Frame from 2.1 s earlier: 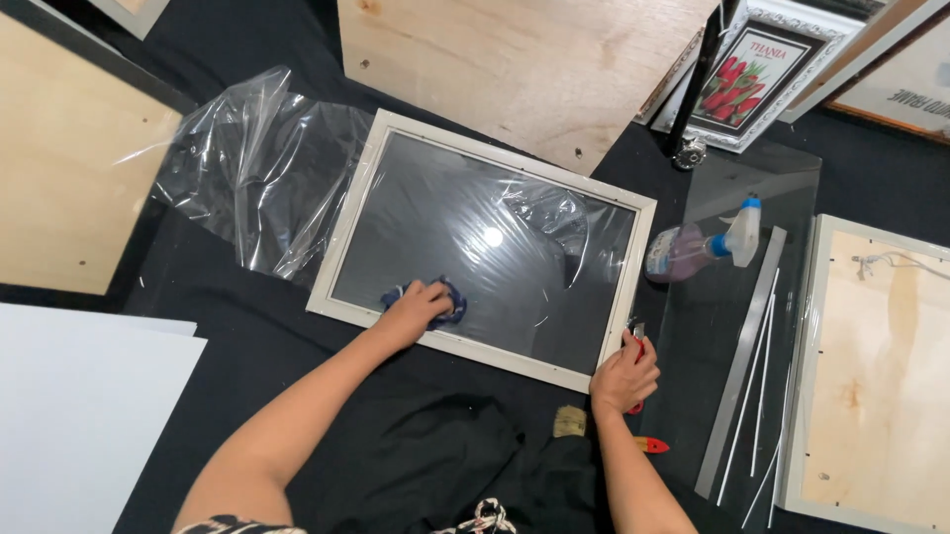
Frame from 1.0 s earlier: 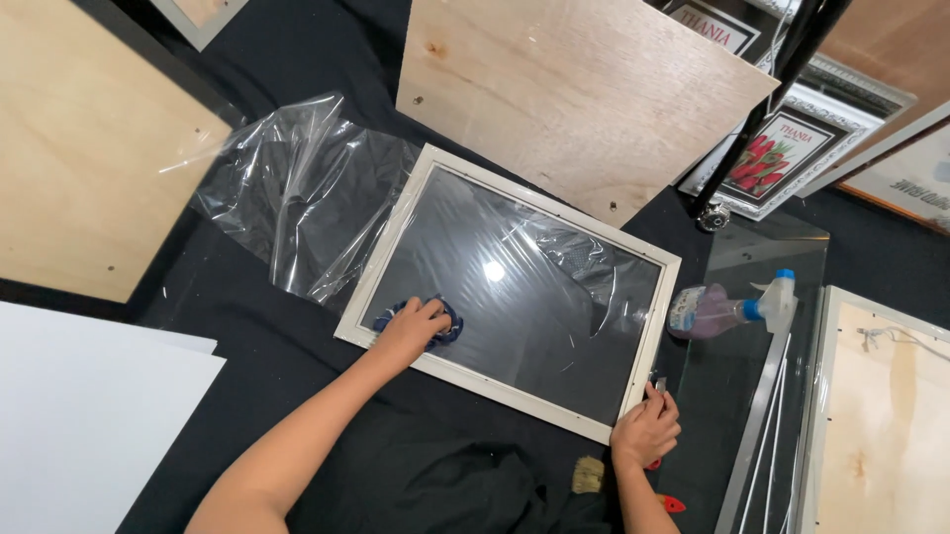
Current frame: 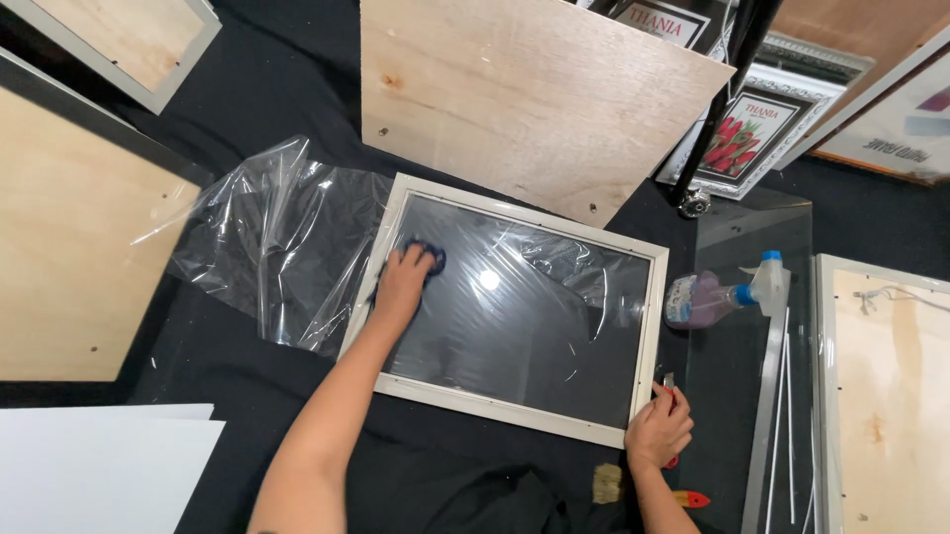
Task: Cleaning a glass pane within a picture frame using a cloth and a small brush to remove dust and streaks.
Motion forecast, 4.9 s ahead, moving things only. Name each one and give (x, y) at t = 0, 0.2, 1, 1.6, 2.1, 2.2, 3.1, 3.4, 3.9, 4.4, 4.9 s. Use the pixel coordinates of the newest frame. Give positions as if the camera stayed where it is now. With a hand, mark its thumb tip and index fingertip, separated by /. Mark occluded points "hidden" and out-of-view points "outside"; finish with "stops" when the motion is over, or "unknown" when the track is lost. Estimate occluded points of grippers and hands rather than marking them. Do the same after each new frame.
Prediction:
navy patterned cloth: (416, 261) (427, 208) (419, 208) (408, 238) (371, 327) (366, 347) (385, 318) (509, 356) (421, 350) (577, 396) (399, 353)
left hand: (423, 272)/(431, 259) (436, 211)/(440, 200) (428, 228)/(427, 219) (416, 249)/(416, 228) (383, 344)/(379, 318) (381, 363)/(379, 335) (388, 328)/(395, 318) (545, 364)/(551, 363) (435, 356)/(450, 349) (615, 402)/(623, 407) (382, 354)/(394, 357)

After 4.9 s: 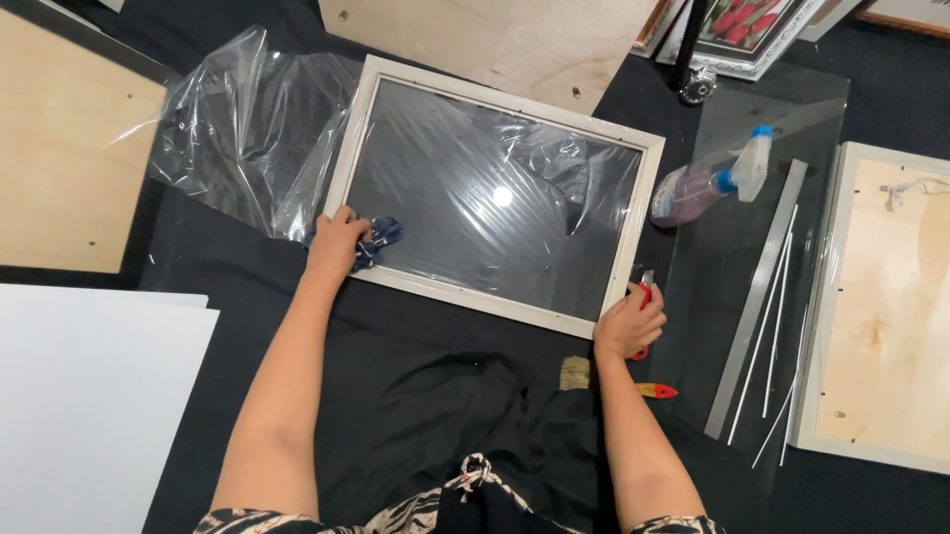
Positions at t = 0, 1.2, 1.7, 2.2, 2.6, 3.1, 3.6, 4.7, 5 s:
navy patterned cloth: (368, 239) (562, 253) (452, 199) (532, 220) (416, 185) (364, 165) (572, 243) (420, 155) (452, 157)
left hand: (352, 239)/(363, 242) (564, 266)/(581, 252) (464, 211)/(468, 201) (518, 224)/(528, 218) (429, 204)/(435, 195) (361, 176)/(364, 168) (580, 249)/(587, 245) (414, 162)/(421, 148) (466, 164)/(468, 147)

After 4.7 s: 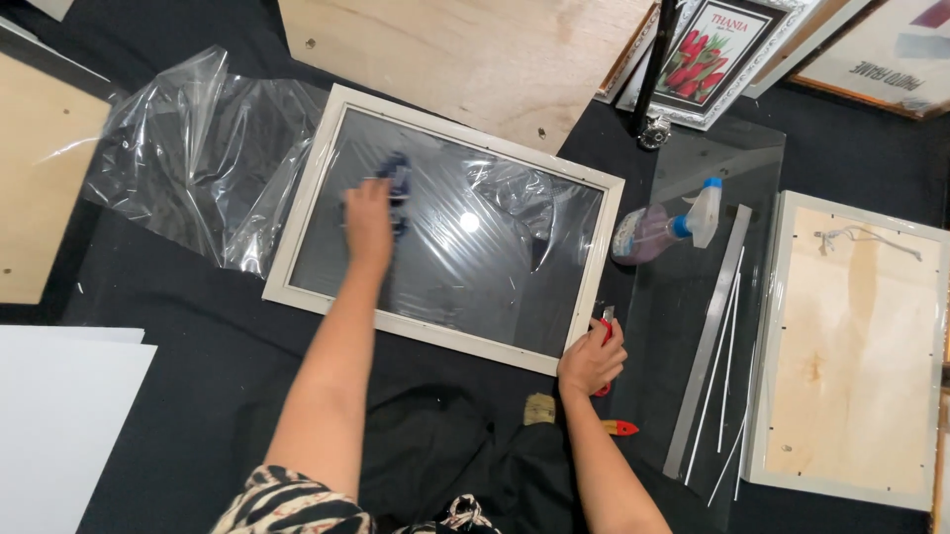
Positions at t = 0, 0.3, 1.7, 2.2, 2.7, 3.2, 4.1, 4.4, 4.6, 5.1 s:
navy patterned cloth: (387, 190) (420, 193) (352, 143) (404, 141) (386, 149) (434, 166) (563, 209) (556, 195) (571, 209) (338, 189)
left hand: (381, 198)/(389, 184) (434, 200)/(436, 184) (357, 158)/(356, 141) (398, 153)/(399, 148) (393, 152)/(398, 137) (465, 158)/(458, 139) (575, 217)/(590, 199) (569, 204)/(576, 181) (590, 220)/(608, 201) (349, 198)/(346, 171)

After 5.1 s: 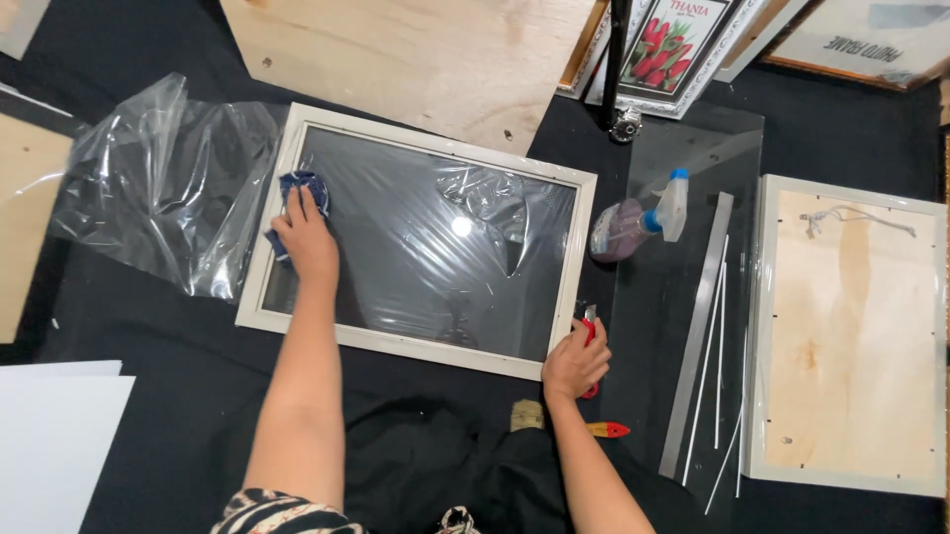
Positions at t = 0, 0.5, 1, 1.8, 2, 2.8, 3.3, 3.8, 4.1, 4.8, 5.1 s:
navy patterned cloth: (300, 205) (481, 266) (390, 274) (480, 318) (384, 294) (390, 274) (325, 223) (323, 166) (293, 213) (425, 278) (529, 282)
left hand: (313, 213)/(306, 186) (489, 282)/(503, 261) (413, 285)/(417, 259) (270, 283)/(253, 268) (282, 293)/(271, 274) (266, 279)/(260, 272) (241, 273)/(248, 264) (248, 264)/(244, 263) (262, 265)/(245, 267) stops
right hand: (579, 332)/(571, 324) (579, 333)/(572, 325) (578, 330)/(572, 324) (489, 319)/(509, 311) (387, 298)/(383, 278) (391, 286)/(378, 255) (338, 222)/(315, 213) (344, 179)/(318, 159) (314, 224)/(288, 201) (443, 294)/(420, 267) (518, 311)/(521, 276)

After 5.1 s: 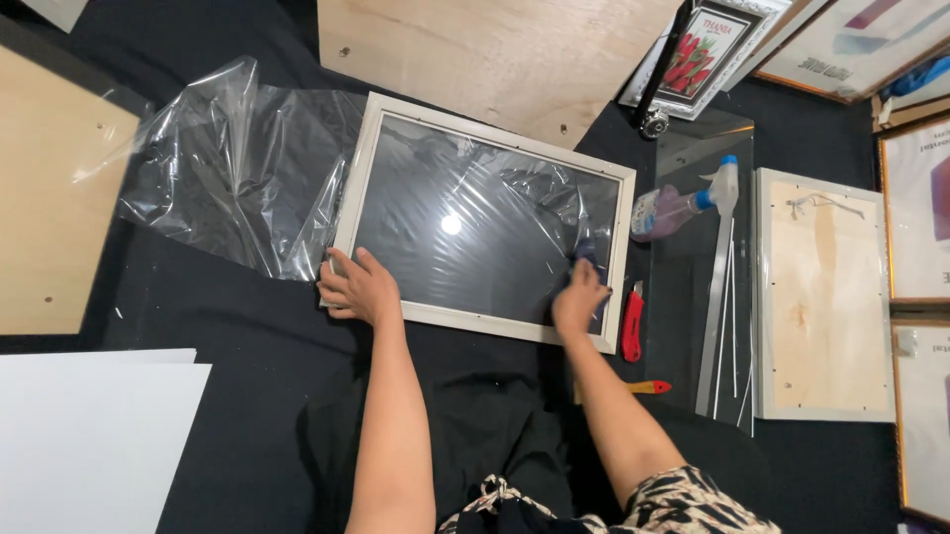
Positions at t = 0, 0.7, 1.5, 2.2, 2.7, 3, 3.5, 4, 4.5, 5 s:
navy patterned cloth: (585, 261) (586, 299) (604, 263) (486, 276) (574, 289) (429, 263) (587, 253) (397, 225) (565, 188) (494, 230)
left hand: (357, 249)/(333, 250) (357, 256)/(337, 254) (353, 262)/(339, 256) (353, 261)/(337, 254) (343, 259)/(341, 253) (330, 262)/(335, 250) (331, 257)/(333, 250) (332, 259)/(333, 252) (329, 252)/(331, 255) (305, 272)/(311, 281)
right hand: (575, 287)/(577, 257) (589, 307)/(589, 287) (618, 266)/(633, 246) (486, 295)/(488, 279) (564, 299)/(568, 286) (414, 277)/(416, 273) (583, 257)/(582, 246) (409, 241)/(389, 222) (560, 210)/(562, 190) (496, 252)/(495, 232)

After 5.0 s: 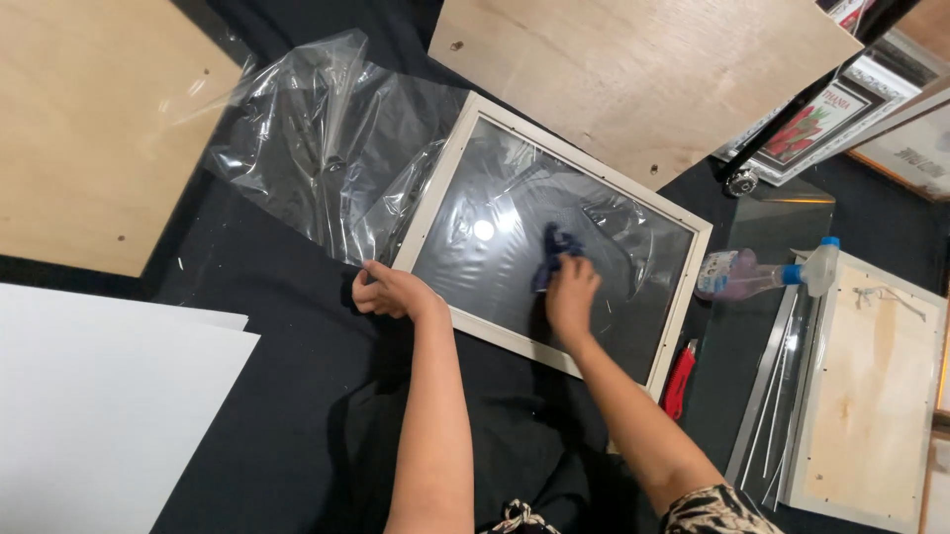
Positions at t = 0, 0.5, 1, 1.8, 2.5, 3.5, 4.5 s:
navy patterned cloth: (555, 255) (352, 254) stops
small brush with red-tipped handle: (663, 459) (663, 459) (653, 451) (681, 485) (713, 417) (567, 334) (651, 327)
left hand: (365, 263)/(367, 271) (354, 279)/(356, 284) (373, 288)/(344, 306) (395, 292)/(369, 292) (382, 295)/(371, 295) (363, 292)/(355, 294) (372, 289)/(359, 295)
right hand: (554, 280)/(558, 259) (411, 276)/(415, 243) (690, 441)/(686, 430) (667, 462)/(672, 449) (692, 382)/(691, 382) (544, 306)/(546, 304) (621, 323)/(626, 316)

